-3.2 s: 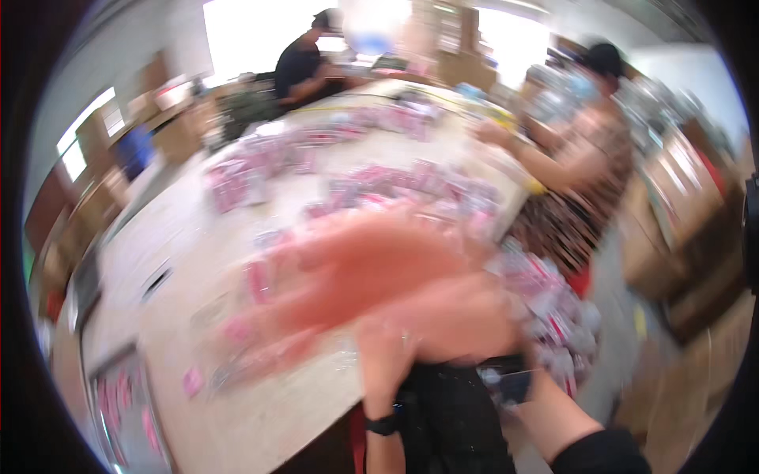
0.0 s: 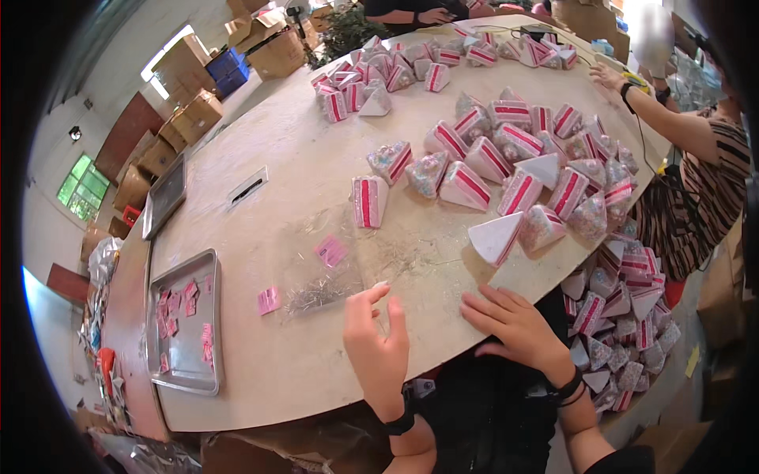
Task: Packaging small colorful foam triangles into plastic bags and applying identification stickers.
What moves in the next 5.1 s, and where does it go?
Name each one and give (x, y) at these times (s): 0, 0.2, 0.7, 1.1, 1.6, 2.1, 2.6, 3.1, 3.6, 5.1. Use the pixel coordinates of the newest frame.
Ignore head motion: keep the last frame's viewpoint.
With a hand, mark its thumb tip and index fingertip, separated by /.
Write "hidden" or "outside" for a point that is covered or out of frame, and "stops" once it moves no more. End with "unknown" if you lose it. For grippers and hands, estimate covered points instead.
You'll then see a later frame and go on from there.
stack of pink labels: (208, 344) (208, 344) (208, 344) (217, 327) (224, 339) (202, 334) (417, 288) (443, 299) (442, 296) (447, 290)
small pink patterned label packet: hidden hidden hidden hidden hidden hidden (429, 251) (402, 227) stops
small metal pin: hidden hidden hidden hidden hidden hidden (453, 287) (490, 297) (489, 300) (520, 311)
left hand: (396, 300)/(390, 288) (346, 343)/(336, 334) (196, 331)/(180, 330) (227, 315)/(216, 313) (245, 325)/(224, 319) (206, 317)/(208, 317) (407, 260)/(424, 266) (423, 279)/(404, 257) (413, 272)/(434, 273) (517, 324)/(519, 298)
right hand: (476, 349)/(469, 299) (491, 332)/(481, 323) (492, 326)/(488, 329) (491, 323)/(489, 323) (491, 323)/(486, 325) (491, 325)/(486, 326) (464, 296)/(466, 288) (500, 289)/(494, 285) (487, 308)/(496, 298) (535, 300)/(534, 298)

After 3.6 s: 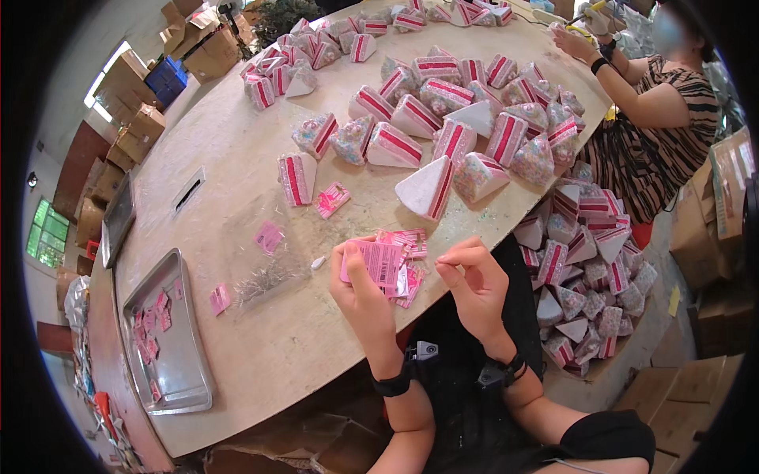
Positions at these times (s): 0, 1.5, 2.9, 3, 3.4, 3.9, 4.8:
small metal pin: (436, 262) (472, 269) (461, 267) (459, 264) (448, 260) (457, 264) (444, 260)
left hand: (347, 243)/(373, 241) (471, 284)/(466, 254) (463, 262)/(450, 265) (459, 258)/(447, 262) (445, 257)/(437, 256) (451, 257)/(453, 264) (441, 256)/(424, 245)
right hand: (437, 270)/(443, 258) (488, 255)/(487, 253) (458, 277)/(465, 269) (457, 274)/(463, 265) (448, 273)/(453, 260) (460, 267)/(461, 259) (451, 271)/(452, 259)

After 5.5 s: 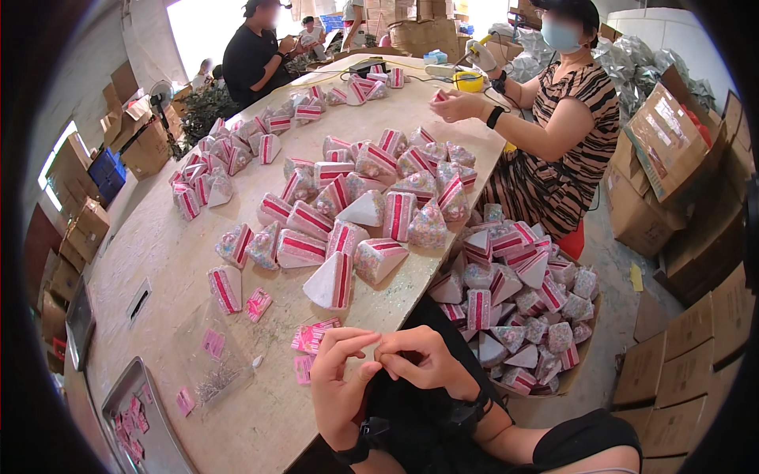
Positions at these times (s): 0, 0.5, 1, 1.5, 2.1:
small metal pin: (379, 341) (389, 353) (375, 338) (388, 322) (388, 324)
left hand: (384, 359)/(370, 338) (400, 366)/(389, 349) (370, 332)/(365, 352) (362, 322)/(369, 343) (353, 302)/(323, 296)
right hand: (382, 358)/(378, 360) (392, 363)/(382, 368) (374, 346)/(366, 339) (380, 340)/(377, 328) (404, 320)/(406, 315)

